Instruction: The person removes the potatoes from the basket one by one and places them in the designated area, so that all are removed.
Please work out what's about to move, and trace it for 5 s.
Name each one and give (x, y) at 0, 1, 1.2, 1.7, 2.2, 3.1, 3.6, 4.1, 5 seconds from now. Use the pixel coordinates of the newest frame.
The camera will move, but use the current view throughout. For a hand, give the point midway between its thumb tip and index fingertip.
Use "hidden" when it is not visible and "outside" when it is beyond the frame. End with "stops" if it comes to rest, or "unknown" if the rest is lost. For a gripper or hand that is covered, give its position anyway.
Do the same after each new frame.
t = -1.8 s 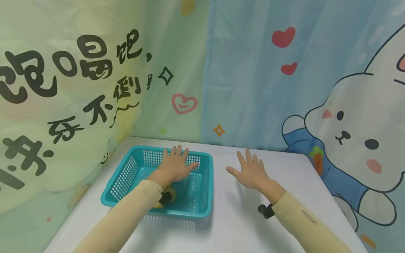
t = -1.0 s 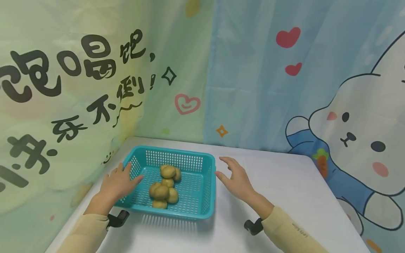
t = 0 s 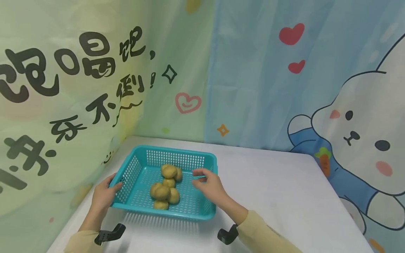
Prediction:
round brownish potato: (162, 193) (163, 192) (163, 192) (162, 193) (168, 190) (217, 179) (234, 182) (240, 190) (235, 181)
right hand: (198, 175) (170, 188) (167, 189) (168, 192) (169, 187) (219, 175) (236, 177) (241, 185) (235, 178)

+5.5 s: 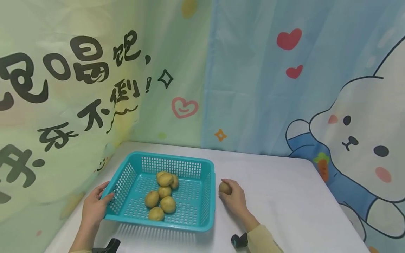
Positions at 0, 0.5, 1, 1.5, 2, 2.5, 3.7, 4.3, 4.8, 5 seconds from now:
right hand: (226, 184) (227, 184) (231, 186) (231, 177) (207, 170) (194, 158) (172, 173) stops

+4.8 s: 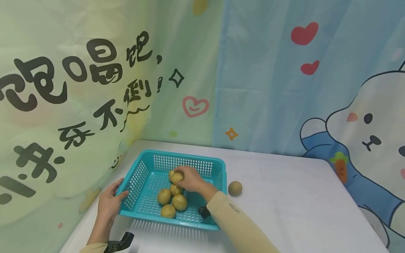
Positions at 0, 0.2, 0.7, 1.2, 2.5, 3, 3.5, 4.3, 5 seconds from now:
oval yellow potato: (177, 177) (178, 175) (180, 169) (193, 165) (245, 177) (250, 188) (254, 191) stops
right hand: (181, 176) (181, 174) (182, 167) (194, 162) (245, 174) (251, 184) (254, 187) (253, 188) (265, 187)

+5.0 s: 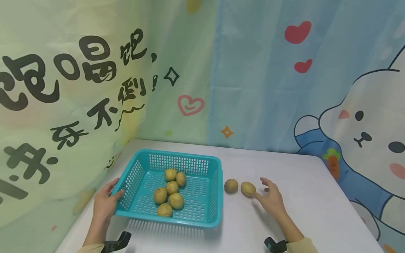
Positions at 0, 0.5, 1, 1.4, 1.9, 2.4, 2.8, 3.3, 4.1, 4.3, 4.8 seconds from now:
small yellow potato: (181, 179) (181, 179) (181, 179) (181, 179) (181, 179) (181, 179) (181, 179) (181, 180) (187, 183) stops
right hand: (260, 184) (237, 171) (207, 178) (192, 184) (185, 182) (188, 166) (188, 168) (186, 175) (190, 182) (190, 183) (193, 186)

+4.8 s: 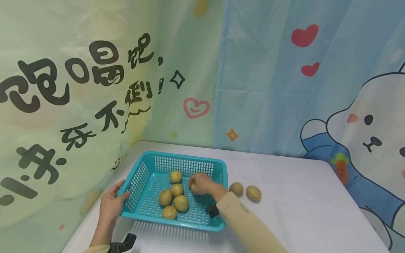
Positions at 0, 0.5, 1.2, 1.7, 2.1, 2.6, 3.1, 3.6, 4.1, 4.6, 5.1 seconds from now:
small yellow potato: (194, 187) (191, 184) (197, 181) (212, 176) (228, 175) (244, 181) (259, 195) (272, 200) (273, 201) (271, 197) (272, 197)
right hand: (198, 188) (193, 184) (195, 180) (212, 175) (228, 173) (242, 179) (257, 191) (271, 196) stops

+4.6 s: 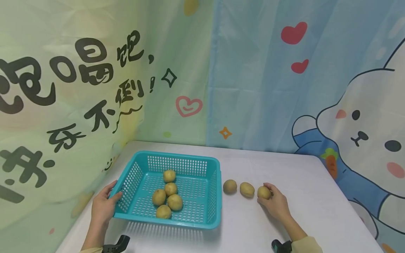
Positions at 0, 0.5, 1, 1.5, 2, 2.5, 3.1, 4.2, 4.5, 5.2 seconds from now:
right hand: (265, 189) (266, 190) (269, 190) (259, 182) (227, 179) (199, 182) (190, 169) (179, 184) (180, 190) (181, 197)

